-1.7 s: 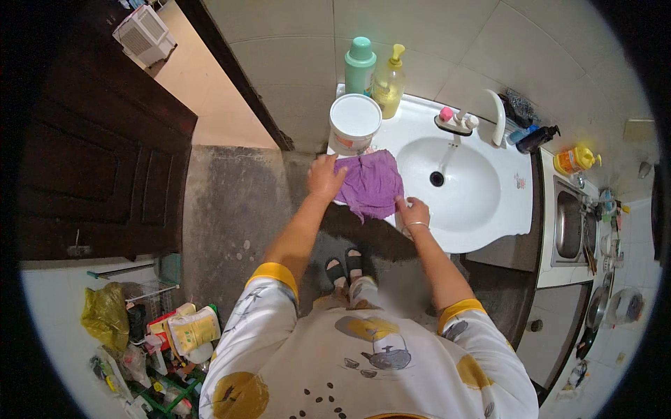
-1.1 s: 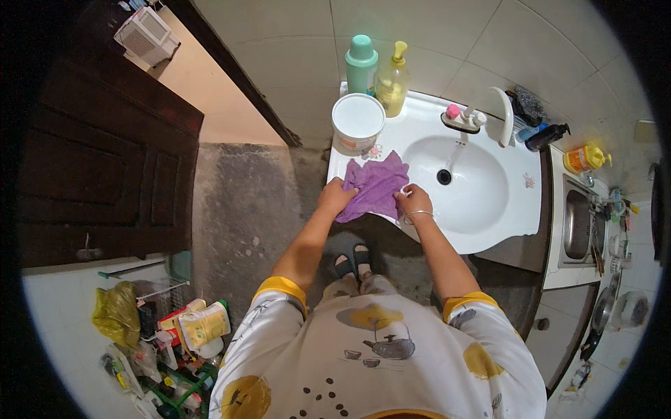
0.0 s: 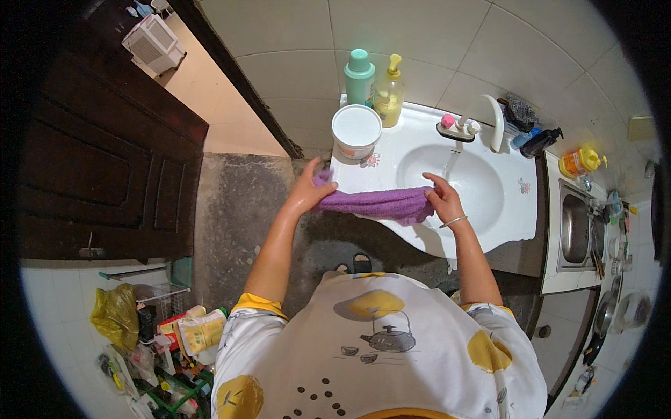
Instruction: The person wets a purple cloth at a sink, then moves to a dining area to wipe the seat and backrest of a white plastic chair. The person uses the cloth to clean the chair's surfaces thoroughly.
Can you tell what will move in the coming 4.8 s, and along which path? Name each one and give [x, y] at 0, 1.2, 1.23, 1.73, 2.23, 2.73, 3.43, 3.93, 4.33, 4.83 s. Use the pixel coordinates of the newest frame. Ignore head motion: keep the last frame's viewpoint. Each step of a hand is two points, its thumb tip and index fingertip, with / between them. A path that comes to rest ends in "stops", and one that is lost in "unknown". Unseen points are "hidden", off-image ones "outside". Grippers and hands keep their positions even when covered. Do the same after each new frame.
purple cloth: [375, 203] [367, 191] [364, 191] [359, 193] [360, 183] stops
small white cloth: [450, 267] [450, 267] [450, 267] [450, 267] [450, 267] [450, 267] [450, 267] [448, 260] [479, 286] [516, 268]
left hand: [331, 185]/[316, 157] [328, 170]/[333, 171] [326, 170]/[332, 172] [349, 187]/[341, 171] [358, 205]/[361, 186] [395, 250]/[397, 239] [418, 265]/[421, 258] [446, 270]/[451, 266] [455, 270]/[455, 266] [512, 254]/[512, 257]
right hand: [427, 192]/[424, 180] [409, 178]/[412, 174] [399, 180]/[400, 175] [375, 200]/[383, 197] [370, 228]/[370, 206] [439, 290]/[439, 282] [450, 276]/[450, 273] [439, 269]/[441, 267] [481, 296]/[477, 293] [527, 279]/[521, 279]

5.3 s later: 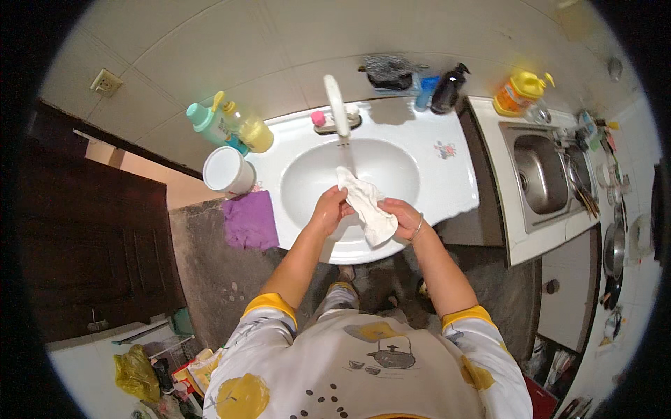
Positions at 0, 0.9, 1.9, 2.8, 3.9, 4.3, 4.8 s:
small white cloth: [367, 206] [357, 173] hidden [352, 175] [358, 177] [352, 181] [346, 189]
left hand: [345, 189]/[354, 188] [332, 126]/[325, 121] [348, 165]/[360, 169] [351, 167]/[361, 165] [322, 147]/[322, 146] [343, 172]/[351, 167] [326, 172]/[337, 174]
right hand: [381, 203]/[371, 203] [364, 159]/[358, 156] [345, 177]/[352, 179] [351, 166]/[355, 168] [363, 159]/[353, 167] [354, 174]/[349, 168] [343, 188]/[340, 176]

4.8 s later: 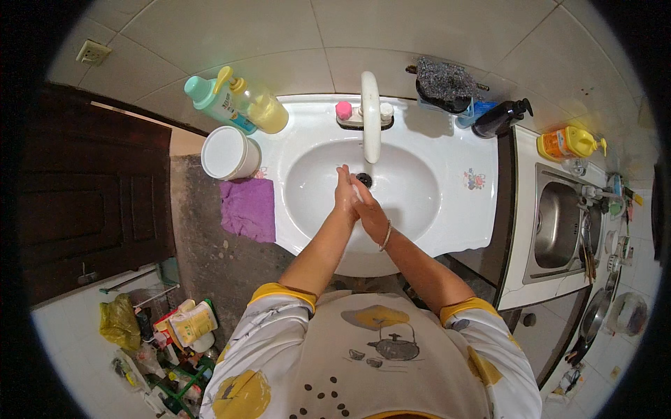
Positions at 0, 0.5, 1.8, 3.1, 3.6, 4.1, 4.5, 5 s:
purple cloth: [247, 208] [247, 208] [249, 210] [245, 204] [243, 206] [243, 214] [234, 226] [158, 213]
small white cloth: [356, 193] [374, 185] [376, 185] hidden [363, 173] [364, 175] [347, 165] hidden
left hand: [339, 168]/[350, 168] [313, 186]/[328, 186] [283, 207]/[266, 192] [272, 211]/[267, 194] [266, 213]/[258, 197] [226, 200]/[244, 190] [209, 209]/[229, 195] [165, 206]/[167, 182]
right hand: [354, 195]/[354, 178] [373, 168]/[366, 165] [379, 157]/[376, 176] [386, 149]/[382, 171] [361, 174]/[359, 158] [361, 176]/[362, 170] [345, 160]/[338, 152] [180, 182]/[175, 177]

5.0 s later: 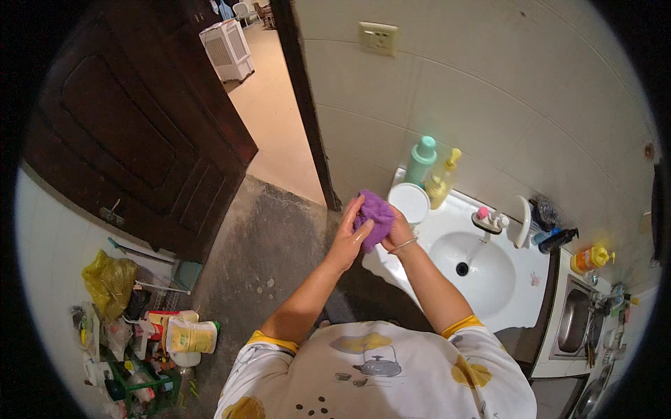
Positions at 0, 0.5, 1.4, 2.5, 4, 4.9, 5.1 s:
purple cloth: [374, 219] [318, 194] [253, 72] [288, 55] [355, 8] stops
small white cloth: hidden hidden [378, 70] [336, 86] [363, 11] stops
left hand: [367, 217]/[363, 198] [319, 176]/[323, 173] [246, 62]/[255, 60] [286, 49]/[291, 50] [352, 7]/[353, 8] stops
right hand: [377, 206]/[367, 200] [327, 177]/[318, 175] [377, 70]/[401, 55] [335, 84]/[338, 84] [362, 10]/[362, 11] stops

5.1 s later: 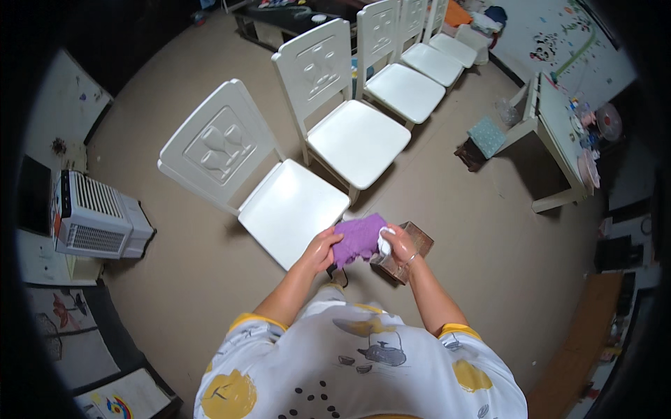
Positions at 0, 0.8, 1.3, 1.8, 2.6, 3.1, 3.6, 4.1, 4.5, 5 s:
purple cloth: [359, 237] [312, 202] [300, 193] [294, 190] [317, 207] stops
small white cloth: [385, 242] [339, 203] [325, 190] [303, 175] [328, 179] [318, 211] [310, 209] [305, 198] [310, 198] [352, 143]
left hand: [341, 235]/[348, 228] [303, 217]/[302, 214] [299, 212]/[294, 211] [306, 201]/[297, 193] [317, 193]/[308, 190] [306, 218]/[304, 217] [303, 222]/[291, 218] [291, 212]/[295, 213] [304, 206]/[298, 202] [310, 211]/[300, 205]
right hand: [380, 231]/[376, 227] [330, 201]/[329, 202] [317, 187]/[313, 187] [297, 175]/[292, 174] [328, 176]/[324, 175] [325, 202]/[321, 199] [316, 198]/[314, 198] [312, 182]/[307, 186] [317, 185]/[311, 184] [340, 159]/[336, 153]

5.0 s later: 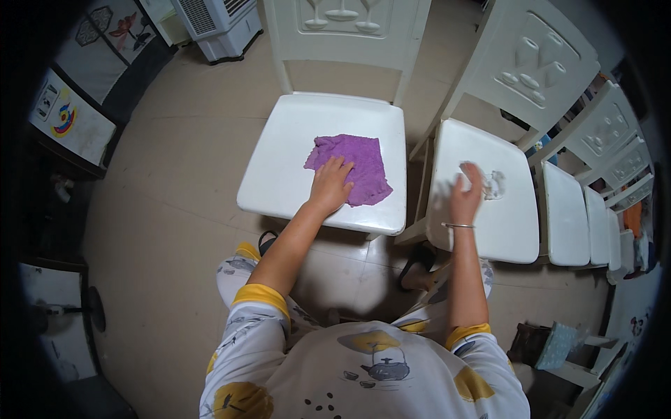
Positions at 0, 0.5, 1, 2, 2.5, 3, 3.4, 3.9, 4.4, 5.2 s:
purple cloth: [351, 168] [350, 170] [350, 170] [358, 190] [342, 193] [333, 200] [358, 202] [348, 208] [360, 158] [362, 169]
white chair with goblet pattern: [329, 128] [334, 127] [336, 138] stops
left hand: [348, 182]/[348, 162] [260, 164]/[251, 156] [262, 184]/[252, 182] [306, 167]/[303, 159] [333, 191]/[329, 169] [334, 217]/[333, 192] [361, 220]/[364, 195] [337, 232]/[344, 208] [351, 179]/[355, 158] [355, 184]/[359, 165]
right hand: [454, 177]/[458, 166] [389, 173]/[403, 169] [408, 171]/[412, 171] [424, 175]/[412, 175] [383, 198]/[382, 187] [355, 220]/[357, 196] [380, 213]/[389, 186] [375, 241]/[386, 208] [384, 166]/[385, 153] [403, 171]/[404, 162]

